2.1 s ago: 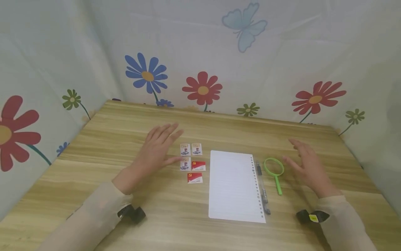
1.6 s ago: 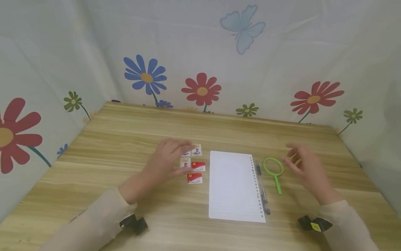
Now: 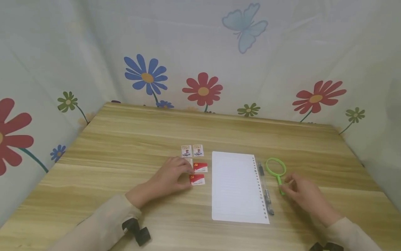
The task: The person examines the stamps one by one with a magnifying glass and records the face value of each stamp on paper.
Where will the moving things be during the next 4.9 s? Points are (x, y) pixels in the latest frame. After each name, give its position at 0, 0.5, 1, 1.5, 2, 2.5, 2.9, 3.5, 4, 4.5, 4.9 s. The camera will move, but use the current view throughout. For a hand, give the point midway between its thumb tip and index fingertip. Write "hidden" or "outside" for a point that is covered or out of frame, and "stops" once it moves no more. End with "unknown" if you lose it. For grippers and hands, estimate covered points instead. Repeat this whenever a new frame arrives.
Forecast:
green magnifying glass: (278, 175) (278, 175) (278, 176) (284, 174) (273, 164) (245, 162) (223, 169) (211, 179) (208, 182) (209, 182) (213, 180)
right hand: (276, 184) (276, 188) (278, 188) (285, 186) (277, 177) (252, 173) (232, 174) (219, 181) (219, 182) (220, 182) (224, 180)

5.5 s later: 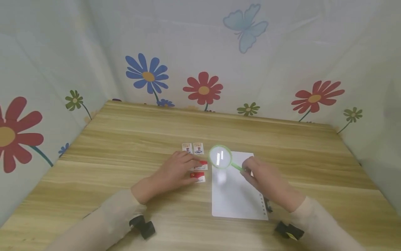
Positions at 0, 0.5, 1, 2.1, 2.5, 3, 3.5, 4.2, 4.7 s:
green magnifying glass: (231, 163) (252, 156) (274, 158) (282, 173) stops
left hand: (197, 171) (209, 174) (214, 178) (211, 179) stops
right hand: (238, 172) (254, 166) (273, 170) (282, 183) (282, 185) (276, 172) (263, 169) (255, 175) (254, 178)

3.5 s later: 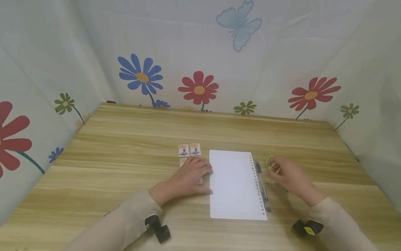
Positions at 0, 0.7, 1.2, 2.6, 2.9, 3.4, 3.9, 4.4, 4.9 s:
black and clear pen: (263, 185) (263, 185) (262, 185) (259, 164) (255, 161) (264, 151) (274, 142) (270, 147) (263, 148)
right hand: (261, 168) (253, 175) (252, 178) (252, 163) (250, 160) (254, 154) (257, 148) (250, 150) (243, 153)

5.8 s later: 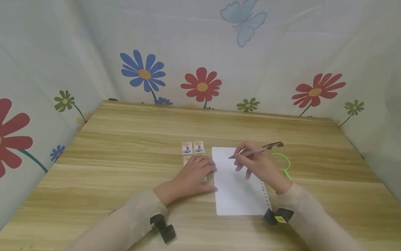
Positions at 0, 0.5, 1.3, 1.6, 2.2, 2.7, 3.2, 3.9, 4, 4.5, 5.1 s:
black and clear pen: (256, 151) (249, 154) (246, 157) stops
right hand: (229, 156) (220, 156) (219, 158) (220, 159) (221, 159) stops

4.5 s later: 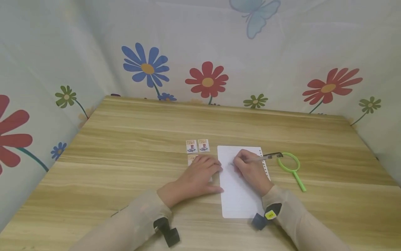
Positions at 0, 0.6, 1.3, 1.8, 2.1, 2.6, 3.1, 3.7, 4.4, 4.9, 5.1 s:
right hand: (230, 161) (230, 161) (232, 160) (232, 159) (232, 159) (232, 160) (233, 160) (232, 159) (232, 156) (231, 153) (232, 152)

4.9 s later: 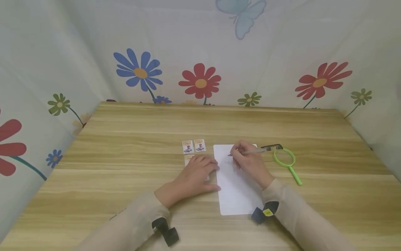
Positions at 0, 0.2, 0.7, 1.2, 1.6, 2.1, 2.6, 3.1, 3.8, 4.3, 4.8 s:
black and clear pen: (255, 151) (257, 151) (263, 149) (266, 159) (252, 161) (262, 159) (271, 160) (276, 164) (274, 173) (273, 177) (272, 178)
right hand: (227, 151) (228, 151) (233, 144) (244, 146) (255, 147) (263, 141) (267, 140) (266, 141) (264, 152) (261, 156) (260, 159)

